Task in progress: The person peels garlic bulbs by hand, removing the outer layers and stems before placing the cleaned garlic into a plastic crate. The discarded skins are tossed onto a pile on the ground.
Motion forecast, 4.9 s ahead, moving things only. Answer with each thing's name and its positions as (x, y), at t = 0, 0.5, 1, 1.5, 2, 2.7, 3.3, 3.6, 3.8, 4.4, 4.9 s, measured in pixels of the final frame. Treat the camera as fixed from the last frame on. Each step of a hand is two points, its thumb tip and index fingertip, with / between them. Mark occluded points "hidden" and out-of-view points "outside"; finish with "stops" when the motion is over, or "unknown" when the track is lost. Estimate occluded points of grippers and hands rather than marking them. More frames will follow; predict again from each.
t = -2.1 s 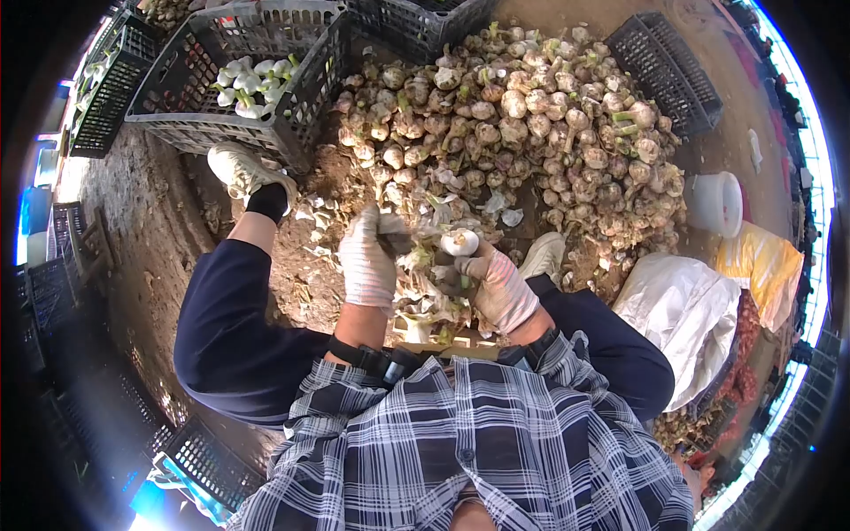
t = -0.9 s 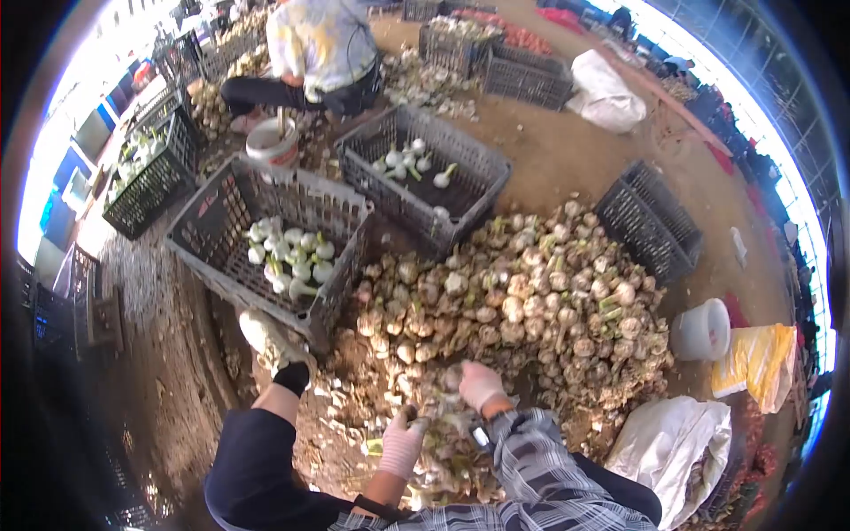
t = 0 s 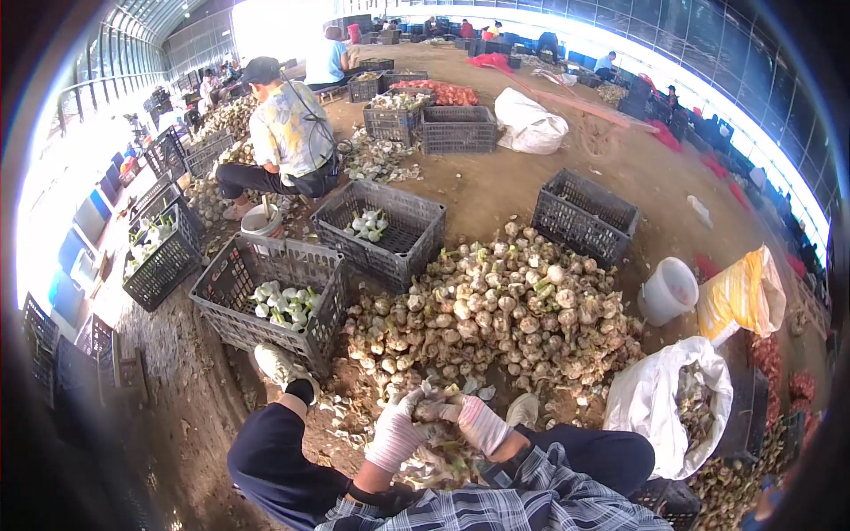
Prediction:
garlic bulb: (432, 408) (433, 407) (424, 411) (427, 403) (424, 408) (423, 406) (387, 247) (358, 216) (358, 216) hidden hidden
garlic bulb: hidden hidden hidden hidden hidden hidden hidden hidden (408, 353) (410, 397) (412, 412)
left hand: (442, 427)/(422, 389) (435, 416)/(422, 397) (426, 425)/(418, 389) (422, 413)/(420, 401) (408, 405)/(412, 406) (421, 412)/(423, 396) (386, 391)/(398, 404) (393, 396)/(397, 398) (397, 400)/(392, 397) (420, 413)/(404, 382) (428, 427)/(410, 395)
right hand: (435, 411)/(427, 401) (441, 410)/(439, 398) (437, 409)/(434, 394) (436, 410)/(426, 386) (433, 415)/(428, 391) (443, 413)/(426, 413) (389, 286)/(381, 280) (411, 355)/(411, 353) (411, 351)/(412, 352) (409, 395)/(411, 394) (425, 426)/(415, 413)

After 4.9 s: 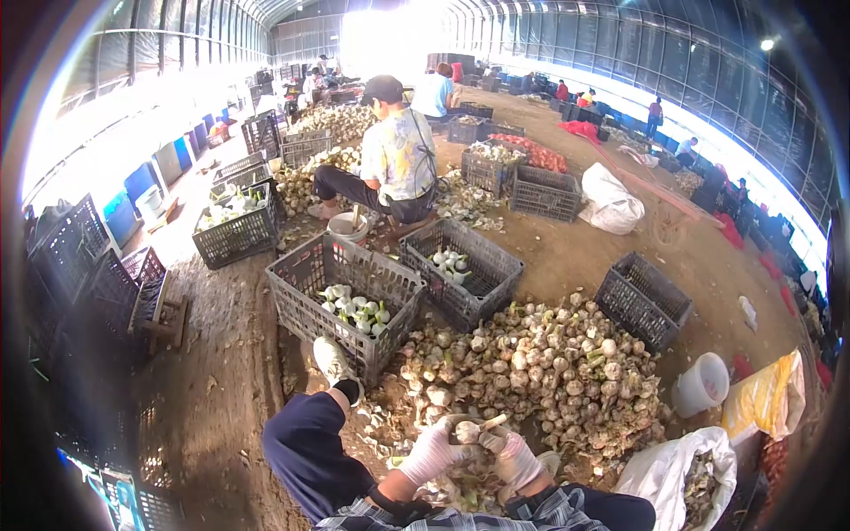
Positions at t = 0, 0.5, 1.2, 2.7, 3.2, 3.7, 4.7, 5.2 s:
garlic bulb: (467, 431) (461, 435) (458, 443) (474, 452) (476, 452) (469, 456) (503, 357) (483, 286)
left hand: (477, 447)/(468, 417) (474, 448)/(471, 416) (479, 441)/(472, 419) (463, 440)/(465, 436) (465, 437)/(467, 429) (450, 424)/(457, 427) (436, 421)/(438, 422) (431, 417)/(433, 421)
right hand: (477, 445)/(470, 432) (476, 438)/(468, 425) (480, 436)/(474, 428) (482, 446)/(483, 420) (477, 440)/(479, 422) (479, 442)/(475, 423) (499, 348)/(479, 341) (440, 404)/(444, 392)

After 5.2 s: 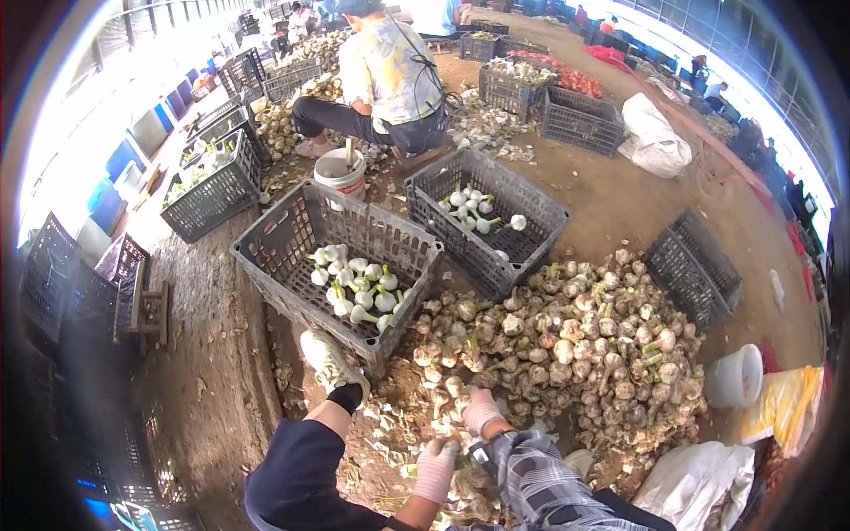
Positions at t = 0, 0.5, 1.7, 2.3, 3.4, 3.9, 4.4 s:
garlic bulb: (464, 402) (500, 473) (510, 503) (510, 505) (510, 500) (518, 502) (514, 486)
left hand: (453, 441)/(454, 441) (503, 495)/(494, 455) (497, 514)/(496, 481) outside/(525, 489) (486, 490)/(490, 489) (436, 451)/(446, 457) (499, 497)/(499, 481)
right hand: (463, 409)/(467, 390) (504, 477)/(503, 458) (519, 509)/(522, 494) (509, 500)/(520, 469) (520, 515)/(520, 486) (522, 518)/(508, 487) (515, 506)/(504, 486)

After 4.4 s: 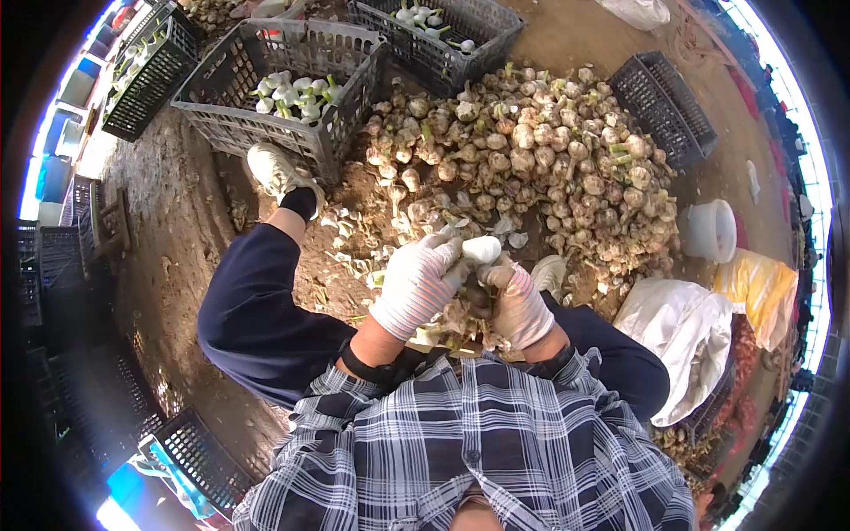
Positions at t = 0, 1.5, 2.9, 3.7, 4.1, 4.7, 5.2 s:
garlic bulb: (481, 250) (436, 194) hidden hidden hidden hidden hidden
garlic bulb: (410, 178) (410, 178) (463, 244) (458, 256) (463, 248) (475, 258) (473, 257)
left hand: (466, 266)/(462, 242) (401, 223)/(411, 228) (464, 269)/(456, 208) (468, 267)/(465, 229) (471, 257)/(453, 221) (485, 283)/(476, 228) (465, 272)/(461, 258)
right hand: (486, 274)/(470, 253) (453, 200)/(428, 194) (472, 244)/(462, 240) (486, 249)/(478, 234) (477, 253)/(481, 228) (492, 266)/(486, 232) (483, 273)/(477, 232)

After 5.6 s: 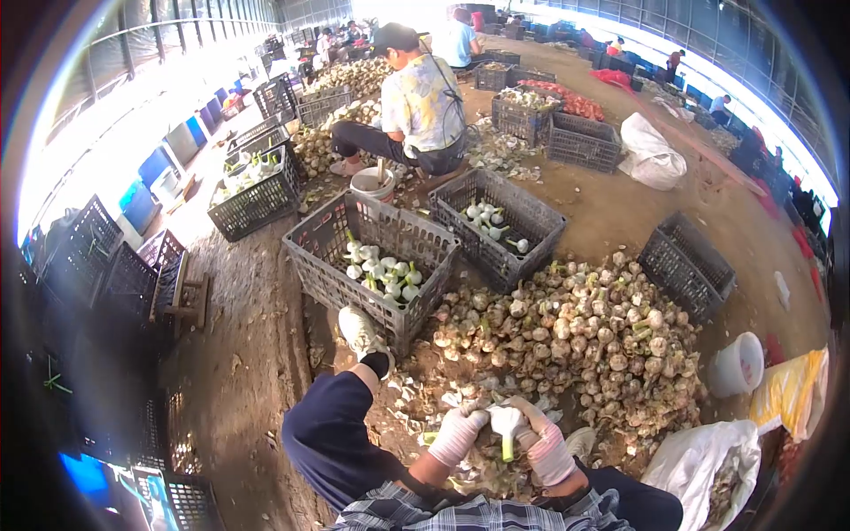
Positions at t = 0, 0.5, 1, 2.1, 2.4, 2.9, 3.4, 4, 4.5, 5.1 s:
garlic bulb: (506, 421) (500, 410) (474, 393) hidden hidden hidden hidden hidden hidden hidden
garlic bulb: hidden hidden hidden (485, 393) (498, 410) (501, 417) (504, 418) (516, 423) (519, 424) (524, 423)
left hand: (486, 413)/(492, 413) (419, 381)/(429, 383) (445, 388)/(451, 393) (494, 407)/(479, 370) (511, 432)/(494, 385) (498, 409)/(511, 403) (497, 400)/(502, 406) (515, 432)/(518, 404) (507, 426)/(511, 417) (508, 425)/(512, 422)
right hand: (513, 427)/(511, 403) (507, 429)/(493, 419) (476, 406)/(462, 396) (486, 389)/(486, 380) (503, 409)/(498, 398) (518, 419)/(511, 410) (514, 421)/(516, 405) (534, 423)/(536, 403) (524, 429)/(524, 405) (529, 434)/(529, 408)

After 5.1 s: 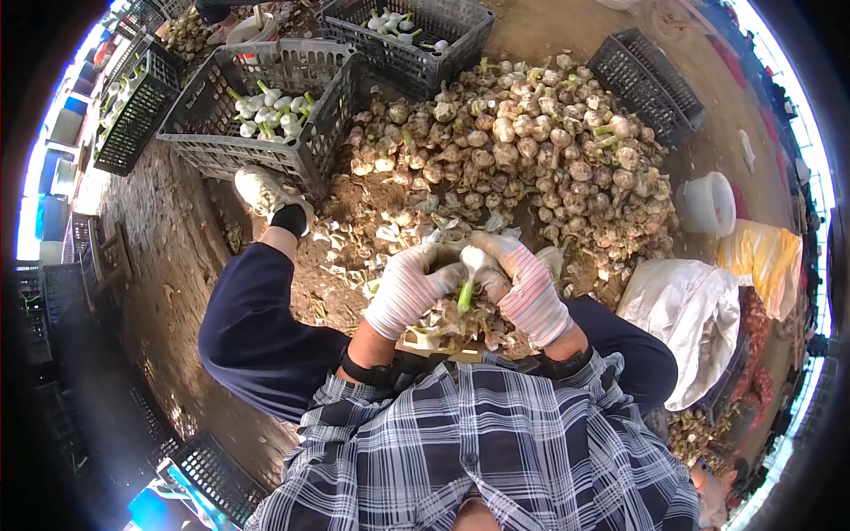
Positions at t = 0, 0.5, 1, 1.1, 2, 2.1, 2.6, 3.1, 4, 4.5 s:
garlic bulb: hidden hidden hidden hidden (400, 215) (408, 205) (460, 248) (458, 257) (462, 263) (478, 260)
left hand: (453, 265)/(457, 259) (434, 248)/(441, 246) (382, 227)/(380, 214) (399, 235)/(400, 224) (394, 230)/(380, 220) (413, 235)/(392, 216) (463, 276)/(454, 220) (470, 274)/(452, 232) (463, 279)/(458, 235) (453, 270)/(456, 252)
right hand: (484, 276)/(476, 238) (481, 270)/(469, 239) (479, 275)/(462, 260) (480, 267)/(462, 253) (422, 214)/(409, 201) (427, 216)/(416, 206) (466, 246)/(461, 235) (478, 267)/(467, 248) (469, 260)/(474, 238) (480, 269)/(476, 235)

